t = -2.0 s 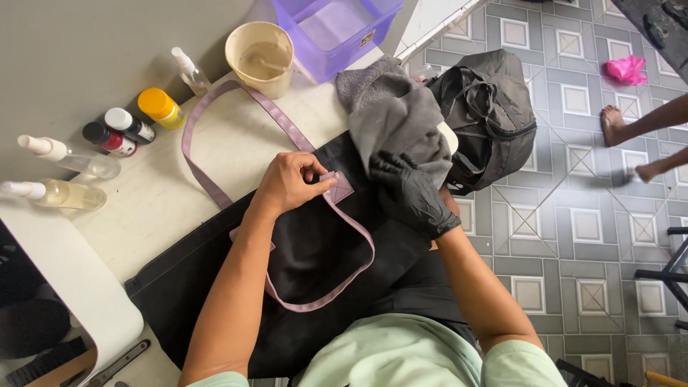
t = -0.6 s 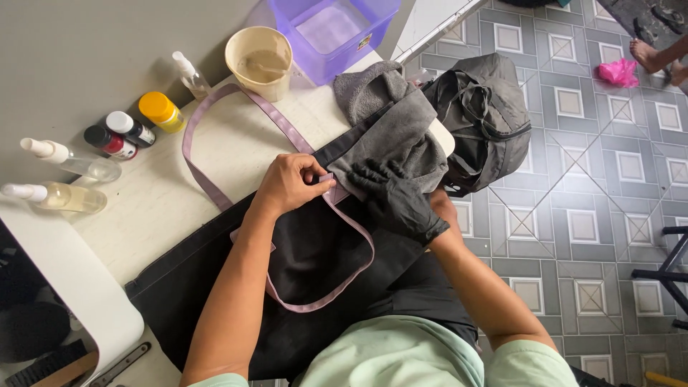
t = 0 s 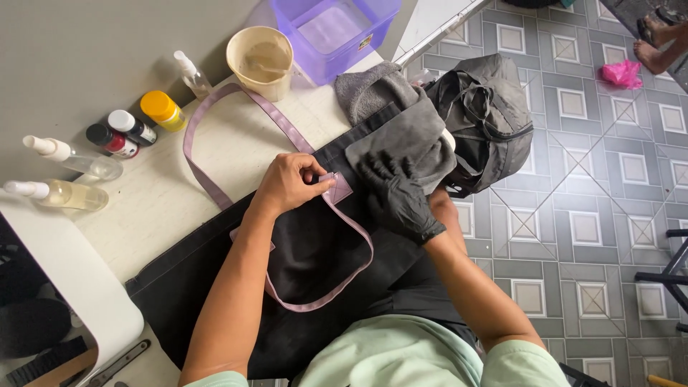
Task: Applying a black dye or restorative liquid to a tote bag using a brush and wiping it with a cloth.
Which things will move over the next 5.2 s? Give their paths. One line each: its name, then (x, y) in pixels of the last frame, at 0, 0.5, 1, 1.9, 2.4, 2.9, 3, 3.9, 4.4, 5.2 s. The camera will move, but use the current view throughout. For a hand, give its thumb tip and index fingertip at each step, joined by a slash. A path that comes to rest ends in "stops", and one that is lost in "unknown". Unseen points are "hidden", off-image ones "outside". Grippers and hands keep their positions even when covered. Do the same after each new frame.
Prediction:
black tote bag with pink handles: (292, 258) (290, 257) (292, 258) (299, 249) (300, 250) (302, 246) (304, 244) (301, 257) (302, 262) (293, 267)
grey cloth: (396, 129) (390, 131) (399, 120) (397, 98) (394, 103) stops
right hand: (368, 201)/(356, 165) (370, 197)/(362, 172) (377, 163)/(372, 150) (446, 156)/(462, 133) (396, 124)/(406, 122) (413, 118)/(411, 117) (418, 116)/(411, 117) (371, 156)/(384, 121) (296, 84)/(277, 66) (306, 80)/(307, 97)

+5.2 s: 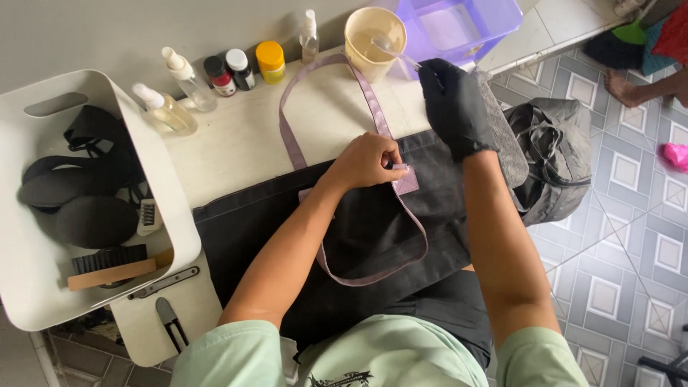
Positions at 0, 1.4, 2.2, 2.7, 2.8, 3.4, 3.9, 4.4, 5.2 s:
black tote bag with pink handles: (344, 242) (354, 226) (353, 231) (354, 231) (352, 231) (353, 229) (353, 231) (361, 239) (360, 241)
toothbrush: (400, 56) (417, 177) (471, 182) (453, 194) (480, 184) (468, 199) (440, 223) (483, 198) (448, 211)
left hand: (406, 172)/(392, 172) (398, 170)/(397, 169) (401, 170)/(397, 169) (399, 169)/(396, 169) (400, 171)/(397, 168) (401, 170)/(396, 168) (399, 172)/(395, 166) (403, 189)/(393, 165) (400, 189)/(393, 163)
right hand: (422, 67)/(414, 84) (423, 191)/(420, 173) (475, 206)/(475, 187) (455, 219)/(460, 199) (484, 207)/(484, 191) (470, 221)/(472, 203) (448, 231)/(443, 212) (486, 221)/(483, 198) (458, 218)/(449, 204)

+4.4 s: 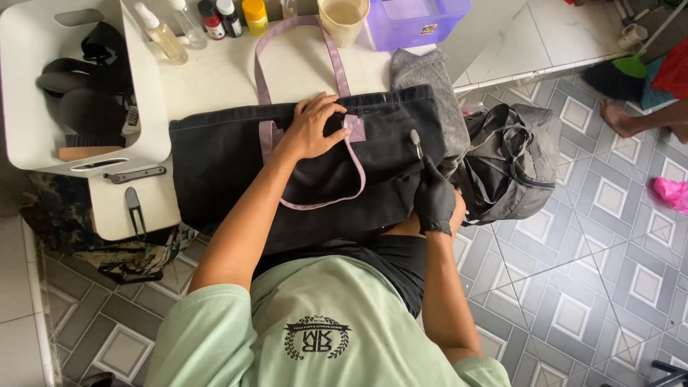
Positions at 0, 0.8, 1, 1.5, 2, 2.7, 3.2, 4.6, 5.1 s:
black tote bag with pink handles: (310, 172) (306, 172) (303, 164) (308, 167) (314, 162) (310, 163) (300, 168) (308, 198) (309, 160)
toothbrush: (419, 152) (385, 160) (396, 152) (401, 155) (394, 161) (396, 161) (385, 96) (430, 111) outside
left hand: (349, 132)/(345, 113) (347, 133)/(346, 110) (346, 133)/(344, 110) (345, 130)/(340, 113) (342, 128)/(342, 115) (330, 114)/(332, 97) (279, 123)/(252, 108) (301, 226)/(273, 217) (257, 102)/(237, 93)
right hand: (423, 177)/(425, 157) (399, 170)/(395, 159) (403, 173)/(405, 153) (402, 174)/(406, 155) (402, 181)/(405, 164) (402, 180)/(408, 164) (374, 111)/(371, 107) (428, 122)/(416, 112) (367, 15)/(370, 16)

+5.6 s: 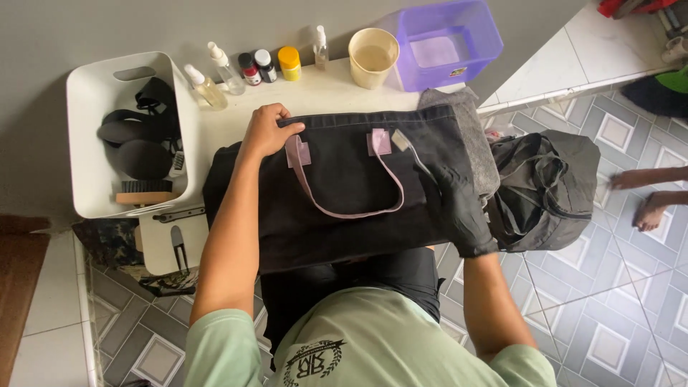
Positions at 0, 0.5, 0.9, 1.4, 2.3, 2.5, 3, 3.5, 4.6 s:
toothbrush: (416, 159) (466, 197) (481, 173) (465, 124) (434, 120) (433, 119) (435, 121) (456, 146) (410, 183)
left hand: (301, 127)/(289, 124) (301, 128)/(290, 126) (296, 124)/(288, 105) (293, 218)/(281, 203) (285, 194)/(279, 189) (286, 194)/(279, 188) (283, 190)/(279, 192) (320, 178)/(310, 157) (329, 199)/(313, 163)
right hand: (416, 175)/(411, 159) (462, 204)/(448, 195) (465, 190)/(449, 179) (451, 138)/(442, 137) (430, 137)/(423, 138) (431, 139)/(423, 140) (431, 136)/(423, 136) (446, 152)/(431, 149) (421, 201)/(414, 191)

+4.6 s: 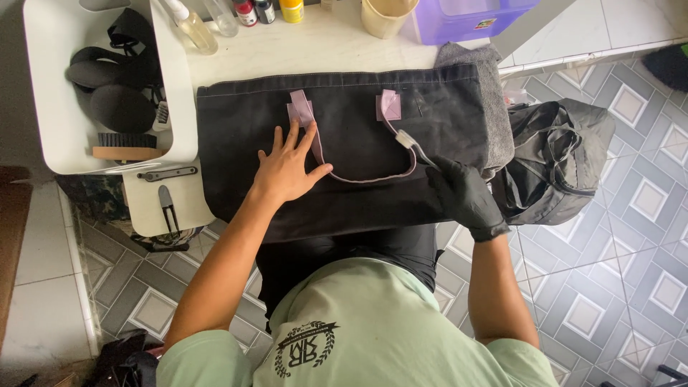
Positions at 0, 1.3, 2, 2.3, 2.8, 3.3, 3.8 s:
toothbrush: (420, 154) hidden (405, 5) (358, 108) (370, 122) (353, 137) (341, 122)
left hand: (330, 167)/(313, 125) (340, 170)/(336, 144) (333, 161)/(328, 160) (328, 164)/(321, 162) (320, 164)/(310, 118) stops
right hand: (430, 175)/(423, 163) (385, 68)/(388, 53) (408, 10)/(403, 5) (382, 118)/(371, 111) (383, 144)/(378, 127) (369, 158)/(364, 145) (352, 144)/(347, 128)

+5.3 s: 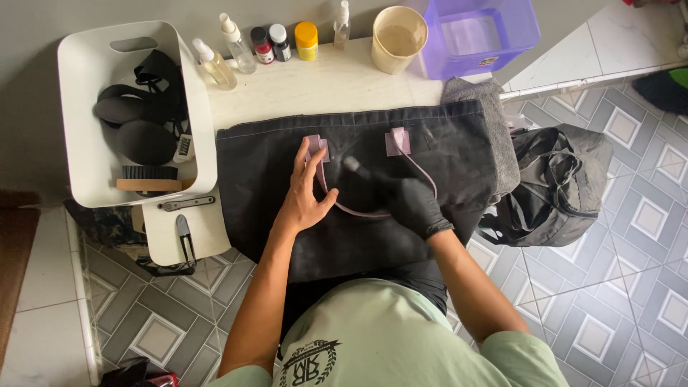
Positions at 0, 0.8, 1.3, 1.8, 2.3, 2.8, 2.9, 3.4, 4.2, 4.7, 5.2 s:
toothbrush: (367, 174) (380, 137) (416, 42) (408, 49) (410, 126) (393, 128) (393, 126) (414, 117) (410, 137) (457, 134) (410, 122)
right hand: (380, 188)/(371, 180) (392, 156)/(383, 141) (424, 52)/(426, 49) (421, 52)/(418, 50) (428, 126)/(426, 124) (405, 125)/(410, 119) (407, 122)/(411, 115) (434, 119)/(433, 116) (418, 147)/(415, 140) (464, 146)/(467, 137) (419, 131)/(413, 128)

